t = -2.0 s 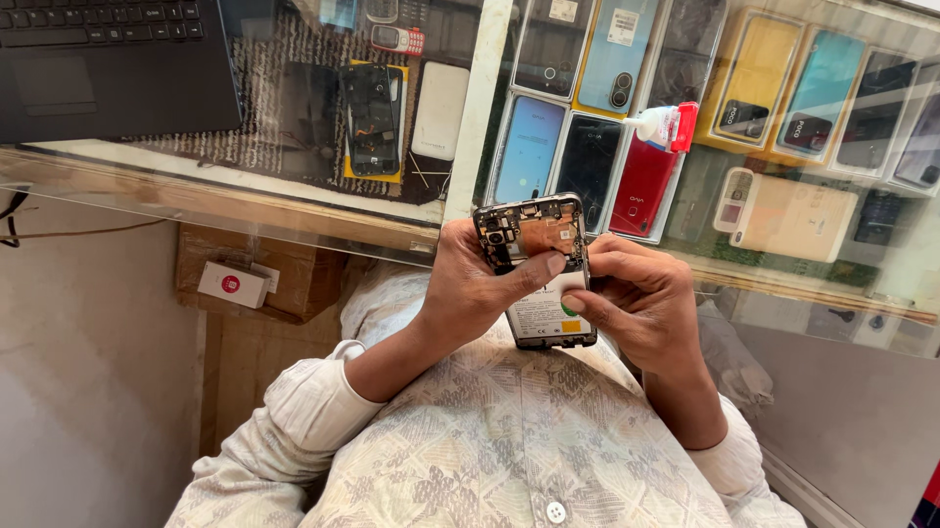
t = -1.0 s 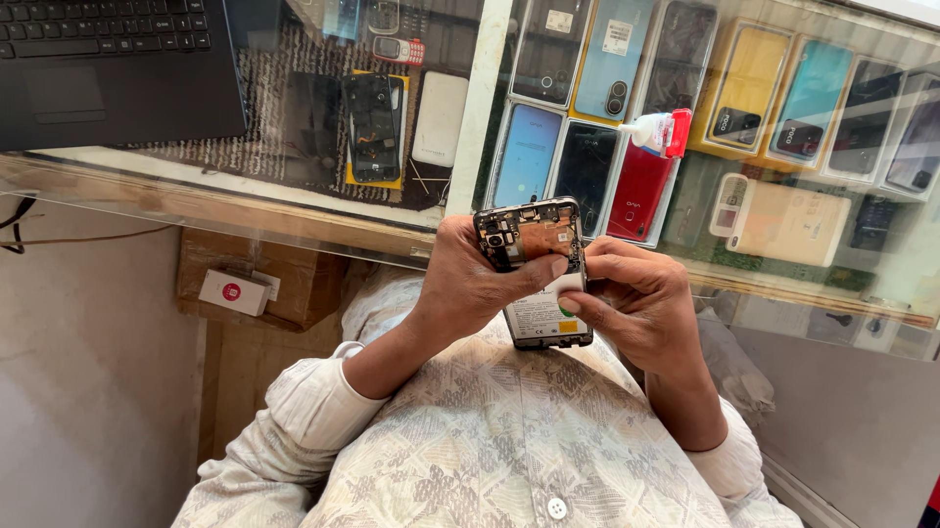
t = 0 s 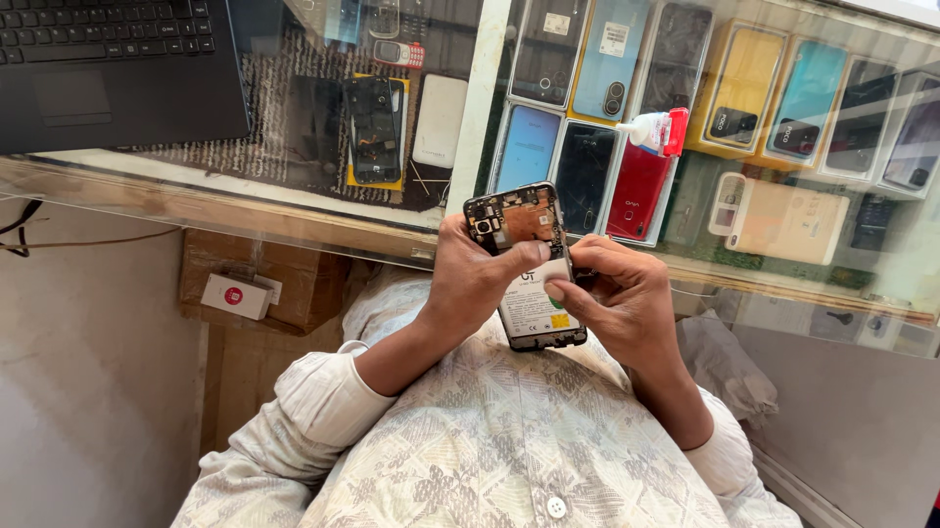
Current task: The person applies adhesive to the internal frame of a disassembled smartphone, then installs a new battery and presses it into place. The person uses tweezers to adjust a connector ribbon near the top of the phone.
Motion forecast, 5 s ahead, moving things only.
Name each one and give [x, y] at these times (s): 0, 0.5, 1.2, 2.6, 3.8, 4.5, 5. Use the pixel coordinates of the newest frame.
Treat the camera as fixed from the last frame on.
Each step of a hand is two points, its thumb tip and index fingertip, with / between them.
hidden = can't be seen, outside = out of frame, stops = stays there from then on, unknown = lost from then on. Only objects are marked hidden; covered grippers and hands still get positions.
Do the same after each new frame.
disassembled smartphone with exposed battery: [529, 268] [531, 265] [539, 263] [528, 258] [488, 259] [495, 235] [490, 236]
left hand: [545, 246]/[550, 237] [550, 244]/[555, 232] [559, 252]/[562, 234] [546, 246]/[545, 232] [493, 258]/[491, 226] [483, 224]/[490, 212] [459, 221]/[470, 216]
right hand: [550, 289]/[549, 267] [552, 280]/[554, 267] [578, 256]/[568, 269] [546, 289]/[542, 279] [569, 185]/[535, 186] [566, 283]/[563, 272] [545, 277]/[533, 259]

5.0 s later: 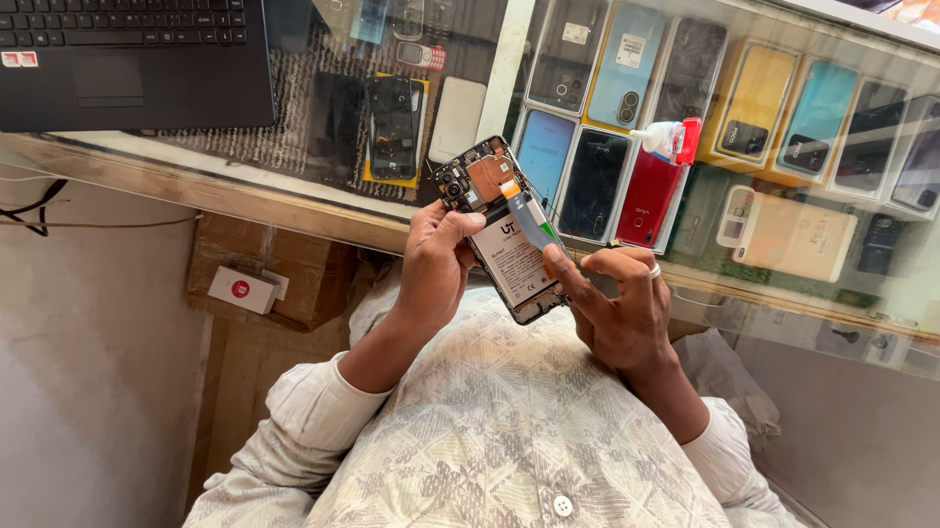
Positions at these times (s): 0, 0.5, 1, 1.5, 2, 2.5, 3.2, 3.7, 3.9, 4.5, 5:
disassembled smartphone with exposed battery: [504, 232] [508, 233] [504, 220] [533, 207] [562, 273] [567, 284] [569, 288] [565, 291] [563, 293] [567, 301] [568, 304]
left hand: [474, 216]/[484, 212] [489, 206]/[502, 205] [476, 200]/[490, 198] [488, 215]/[505, 213] [519, 241]/[561, 225] [561, 283]/[572, 243] [557, 266]/[573, 229] [553, 268]/[568, 226] [543, 246]/[570, 236] [557, 230]/[579, 250] [570, 235]/[581, 233]
right hand: [556, 274]/[546, 254] [544, 309]/[533, 274] [597, 276]/[594, 243] [587, 249]/[622, 184] [637, 250]/[668, 153] [617, 265]/[619, 205] [623, 232]/[637, 195] [611, 226]/[620, 212] [610, 229]/[619, 216] [609, 235]/[621, 223] [618, 246]/[638, 228]

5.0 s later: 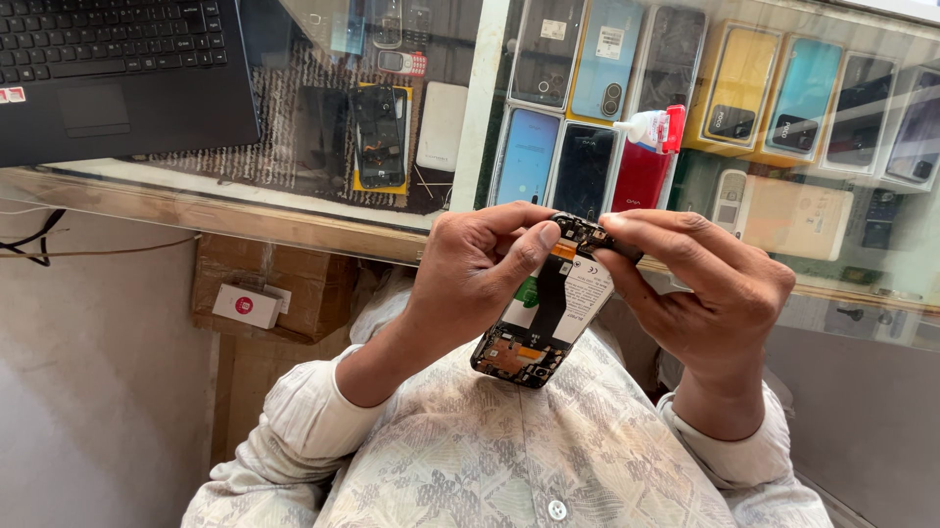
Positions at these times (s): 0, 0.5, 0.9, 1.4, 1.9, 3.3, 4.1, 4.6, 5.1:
left hand: [551, 232]/[563, 230] [563, 233]/[566, 244] [567, 236]/[560, 250] [521, 222]/[559, 220] [525, 240]/[521, 219] [494, 325]/[524, 274] [512, 303]/[541, 280] [511, 335]/[538, 286] [514, 337]/[544, 302]
right hand: [598, 240]/[615, 221] [601, 249]/[617, 238] [615, 249]/[629, 217] [605, 236]/[611, 218] [594, 227]/[597, 208] [594, 217]/[596, 202] stops

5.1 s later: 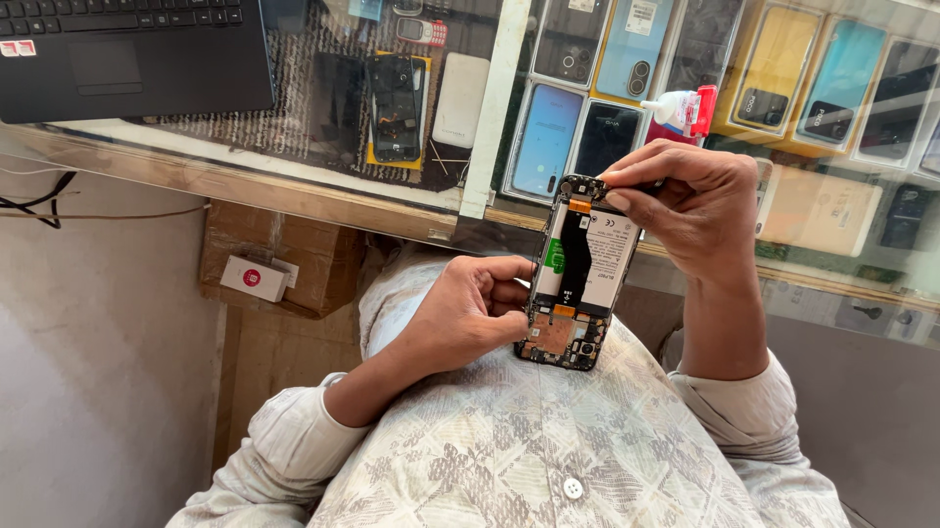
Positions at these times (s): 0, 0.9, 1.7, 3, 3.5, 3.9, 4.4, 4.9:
left hand: [524, 322]/[558, 286] [527, 307]/[544, 304] [528, 301]/[535, 312] [533, 287]/[554, 291] [536, 267]/[566, 246] [537, 269]/[569, 249] [526, 297]/[557, 240] [534, 289]/[561, 263]
right hand: [613, 194]/[616, 176] [613, 196]/[617, 175] [617, 202]/[621, 180] [620, 207]/[624, 186] [620, 207]/[623, 185] [618, 208]/[621, 186] [622, 205]/[624, 182] [635, 196]/[642, 137]

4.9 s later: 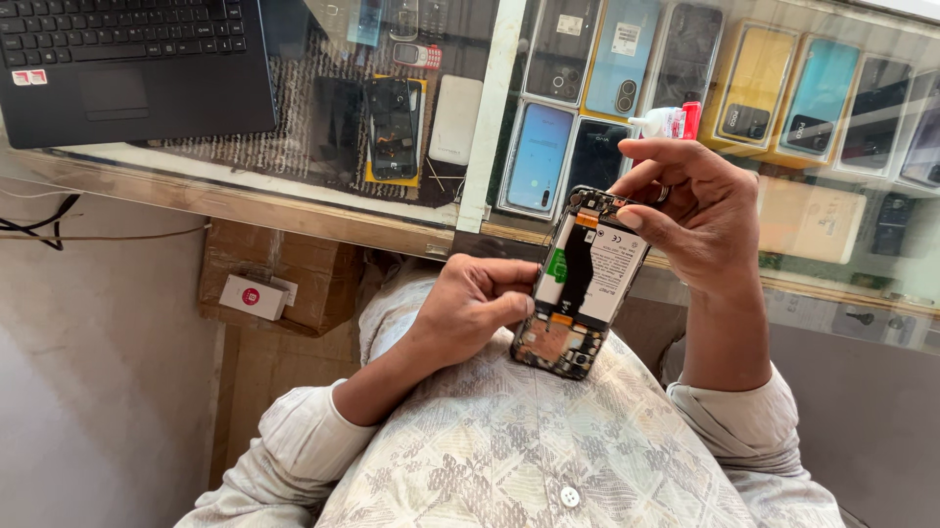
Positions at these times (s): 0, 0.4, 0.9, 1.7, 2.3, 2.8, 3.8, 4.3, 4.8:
disassembled smartphone with exposed battery: [582, 283] [530, 274] [533, 322] [534, 324] [534, 328] stops
left hand: [530, 301]/[556, 275] [493, 254]/[521, 240] [500, 286]/[529, 284] [504, 292]/[509, 303] [503, 292]/[519, 292] [506, 293]/[520, 296] [515, 299]/[504, 308] stops
right hand: [626, 208]/[631, 151] [629, 221]/[605, 173] [533, 277]/[545, 282] [521, 287]/[544, 281] [544, 294]/[558, 287] [550, 295]/[550, 292] [533, 293]/[548, 292] [534, 293]/[552, 292] [551, 300]/[563, 294]

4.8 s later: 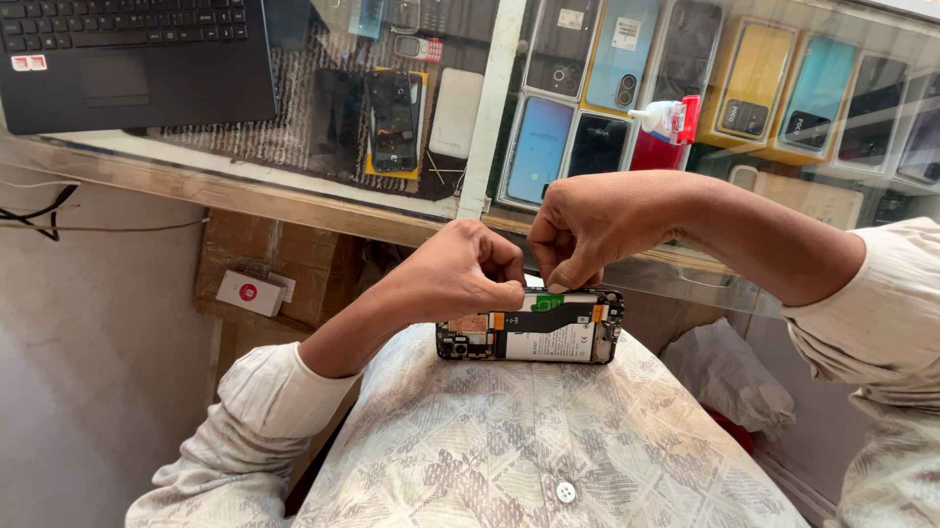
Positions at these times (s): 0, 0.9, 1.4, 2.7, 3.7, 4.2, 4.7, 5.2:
disassembled smartphone with exposed battery: [529, 326] [523, 321] [529, 325] [529, 327] [524, 322] [518, 318] [517, 317] [513, 305]
left hand: [515, 298]/[499, 307] [523, 286]/[496, 303] [542, 294]/[512, 305] [537, 296]/[518, 304] [525, 291]/[486, 302] [544, 291]/[477, 294] [546, 291]/[519, 296] [564, 266]/[531, 289]
right hand: [552, 295]/[565, 289] [563, 314]/[550, 300] [559, 292]/[556, 287] [556, 299]/[573, 298] [583, 303]/[568, 294] [589, 311]/[582, 298] [581, 329]/[590, 306] [604, 293]/[599, 263]

